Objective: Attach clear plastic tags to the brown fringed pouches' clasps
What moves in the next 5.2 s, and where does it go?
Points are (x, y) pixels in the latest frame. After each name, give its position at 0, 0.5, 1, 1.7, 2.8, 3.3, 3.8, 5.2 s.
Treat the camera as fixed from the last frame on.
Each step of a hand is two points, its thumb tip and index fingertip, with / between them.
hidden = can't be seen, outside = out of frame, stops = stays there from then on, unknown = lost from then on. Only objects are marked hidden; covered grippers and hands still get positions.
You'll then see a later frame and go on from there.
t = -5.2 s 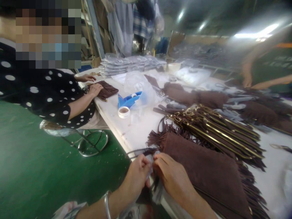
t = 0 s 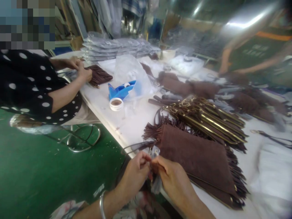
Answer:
brown fringed pouch with wrist strap: (194, 159) (192, 157) (193, 159) (194, 160) (191, 157) (198, 154) (207, 163) (195, 161)
small clear plastic sleeve: (153, 161) (152, 158) (146, 168) (142, 172) (152, 156) (153, 163) (153, 171) (143, 173)
right hand: (159, 167)/(153, 172) (157, 167)/(152, 167) (158, 164)/(154, 160) (162, 168)/(153, 165) (164, 167)/(161, 169) (191, 155)/(184, 156) (166, 168)/(157, 152) (156, 171)/(150, 163)

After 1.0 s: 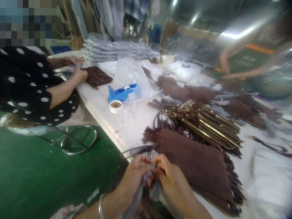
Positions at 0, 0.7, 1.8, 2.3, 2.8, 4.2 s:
brown fringed pouch with wrist strap: (193, 164) (194, 166) (190, 162) (198, 159) (207, 169) (195, 166)
small clear plastic sleeve: (146, 173) (141, 178) (152, 161) (152, 168) (153, 177) (142, 178)
right hand: (158, 169)/(154, 164) (162, 174)/(152, 170) (163, 173)/(161, 174) (190, 161)/(184, 161) (166, 173)/(157, 157) (156, 176)/(150, 168)

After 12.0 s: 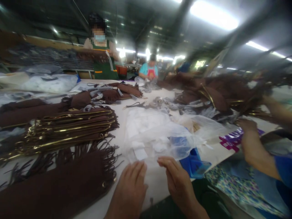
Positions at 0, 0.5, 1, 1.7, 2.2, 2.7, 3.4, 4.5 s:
brown fringed pouch with wrist strap: (55, 189) (55, 189) (55, 189) (55, 189) (55, 189) (55, 189) (55, 189) (64, 194)
small clear plastic sleeve: hidden hidden (158, 153) (152, 184) (123, 215) outside outside outside
large clear bag of plastic sleeves: (157, 134) (153, 128) (154, 126) (160, 127) (158, 129) stops
left hand: (144, 183)/(148, 167) (142, 138)/(141, 143) (140, 139)/(141, 141) (142, 145)/(143, 147) outside/(122, 211) outside outside unknown
right hand: (168, 168)/(158, 163) (173, 163)/(166, 158) (159, 163)/(155, 160) (152, 213)/(147, 205) (128, 200)/(134, 205) outside outside outside

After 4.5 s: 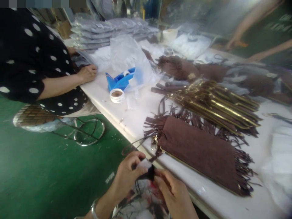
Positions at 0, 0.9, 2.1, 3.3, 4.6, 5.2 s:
brown fringed pouch with wrist strap: (199, 153) (194, 159) (193, 157) stops
small clear plastic sleeve: (144, 165) (130, 185) (140, 190) (152, 182) (156, 177) (157, 180)
left hand: (146, 167)/(140, 171) (133, 187)/(131, 187) (144, 184)/(140, 191) (152, 174)/(157, 175) (156, 170)/(157, 174) (160, 167)/(157, 168)
right hand: (156, 176)/(154, 173) (149, 172)/(146, 174) (147, 174)/(146, 180) (158, 182)/(156, 186) (165, 175)/(162, 178) (165, 182)/(160, 172)

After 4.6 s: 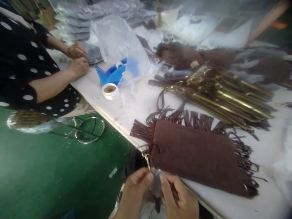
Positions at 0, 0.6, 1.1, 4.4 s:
brown fringed pouch with wrist strap: (194, 155) (196, 155) (196, 155) (205, 162)
small clear plastic sleeve: (156, 181) (157, 184) (156, 186) (159, 197)
left hand: (154, 174)/(156, 177) (159, 170)/(156, 170) (158, 170)/(158, 175) (161, 175)/(158, 178)
right hand: (165, 179)/(162, 180) (165, 186)/(160, 174) (163, 184)/(160, 176) unknown

